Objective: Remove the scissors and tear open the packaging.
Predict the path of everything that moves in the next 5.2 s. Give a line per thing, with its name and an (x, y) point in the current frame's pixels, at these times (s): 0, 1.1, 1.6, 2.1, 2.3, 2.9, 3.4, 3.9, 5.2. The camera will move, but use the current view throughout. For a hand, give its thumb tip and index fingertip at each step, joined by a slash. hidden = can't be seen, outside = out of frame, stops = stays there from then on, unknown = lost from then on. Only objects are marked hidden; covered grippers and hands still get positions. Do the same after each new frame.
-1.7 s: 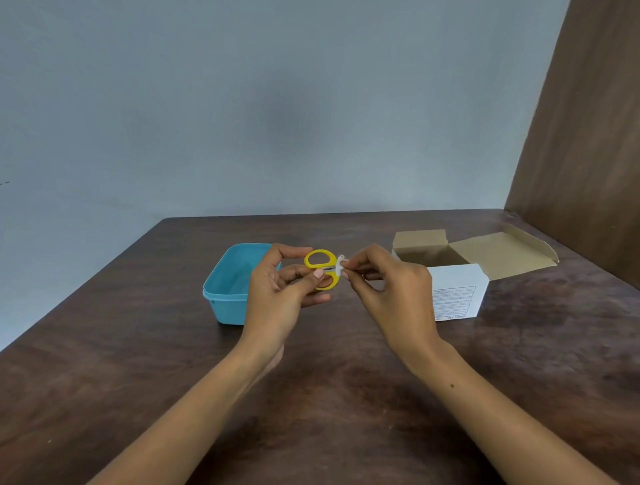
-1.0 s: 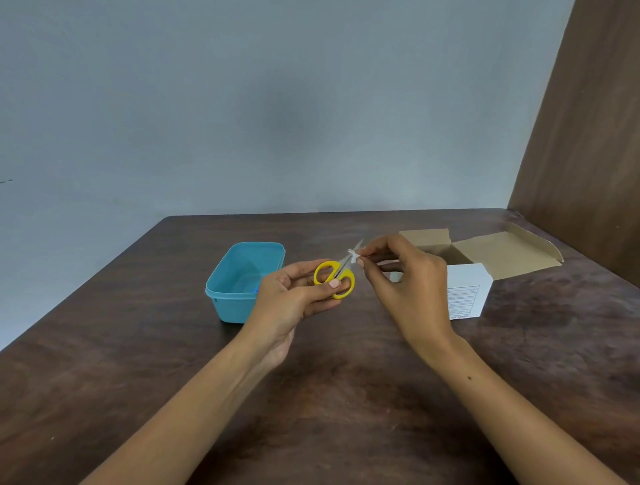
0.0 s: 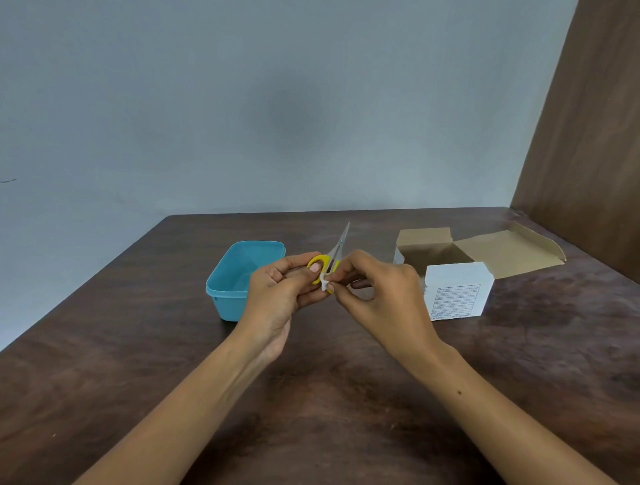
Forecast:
yellow-handled scissors: (331, 262) (335, 261) (328, 262) (333, 263) (332, 261) (326, 260) (329, 258) (325, 268) (332, 287)
small white paper piece: (325, 283) (350, 272) (345, 274) (347, 278) (346, 274) (343, 279) (350, 280) (343, 296) (333, 277)
left hand: (321, 266)/(325, 256) (332, 275)/(322, 260) (328, 275)/(318, 263) (329, 274)/(320, 263) (327, 272)/(320, 262) (325, 270)/(315, 265) (321, 263)/(315, 257) (319, 265)/(311, 263) (333, 284)/(323, 278)
right hand: (331, 284)/(334, 277) (344, 274)/(353, 266) (352, 268)/(344, 264) (345, 278)/(353, 270) (345, 274)/(358, 261) (338, 286)/(354, 273) (342, 289)/(362, 277) (340, 299)/(345, 289) (341, 281)/(333, 278)

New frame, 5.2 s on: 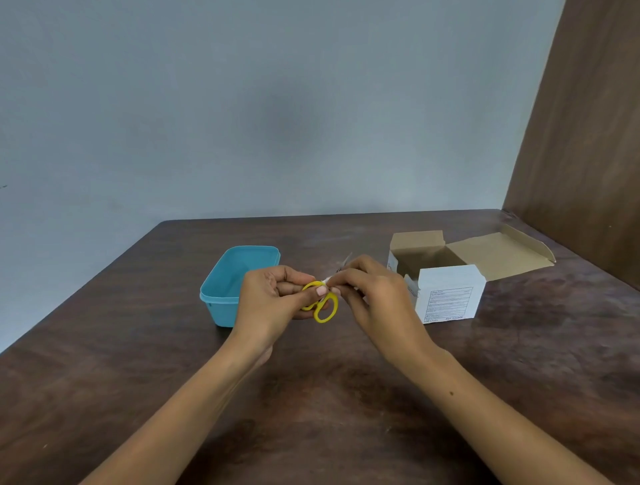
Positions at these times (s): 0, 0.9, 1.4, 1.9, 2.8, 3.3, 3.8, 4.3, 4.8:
yellow-handled scissors: (326, 291) (335, 296) (332, 294) (335, 295) (339, 300) (325, 280) (330, 290) (329, 292) (329, 300)
small white paper piece: (327, 281) (343, 268) (336, 270) (340, 270) (341, 269) (342, 281) (340, 284) (340, 282) (361, 264)
left hand: (327, 288)/(317, 282) (335, 300)/(324, 288) (329, 295)/(325, 286) (329, 295)/(326, 288) (331, 299)/(329, 295) (318, 280)/(317, 274) (325, 285)/(327, 284) (357, 305)/(345, 290) (333, 296)/(341, 299)
right hand: (335, 285)/(327, 282) (353, 271)/(343, 265) (347, 271)/(337, 265) (350, 273)/(344, 267) (354, 270)/(345, 266) (345, 277)/(342, 276) (342, 281)/(339, 279) (345, 285)/(338, 284) (366, 260)/(368, 255)

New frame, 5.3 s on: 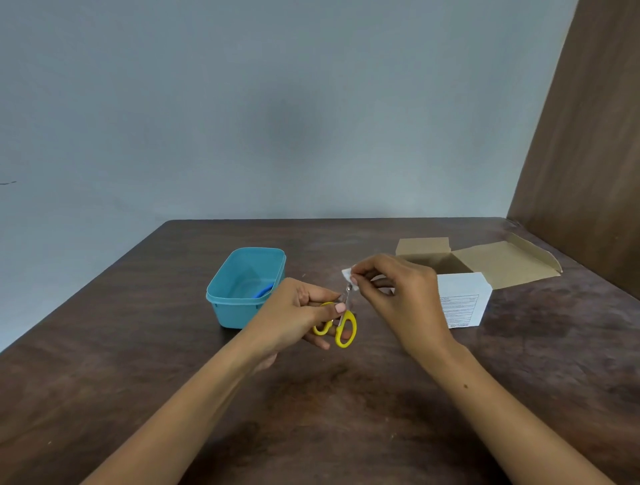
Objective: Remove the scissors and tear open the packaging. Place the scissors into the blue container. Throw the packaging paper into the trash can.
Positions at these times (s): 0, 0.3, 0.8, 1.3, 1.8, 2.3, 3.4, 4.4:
yellow-handled scissors: (342, 312) (339, 310) (339, 312) (339, 312) (305, 274) (247, 272) hidden hidden
small white paper piece: (349, 277) (343, 283) (349, 281) (355, 274) (348, 278) (336, 285) (363, 295) outside
left hand: (346, 306)/(354, 302) (340, 300)/(353, 301) (340, 302)/(353, 304) (339, 303)/(353, 304) (305, 265)/(311, 268) (250, 255)/(246, 256) (333, 278)/(335, 268) outside
right hand: (354, 273)/(357, 276) (351, 283)/(353, 279) (356, 278)/(359, 277) (364, 273)/(366, 276) (355, 273)/(358, 278) (344, 283)/(343, 283) (372, 289)/(371, 288) outside

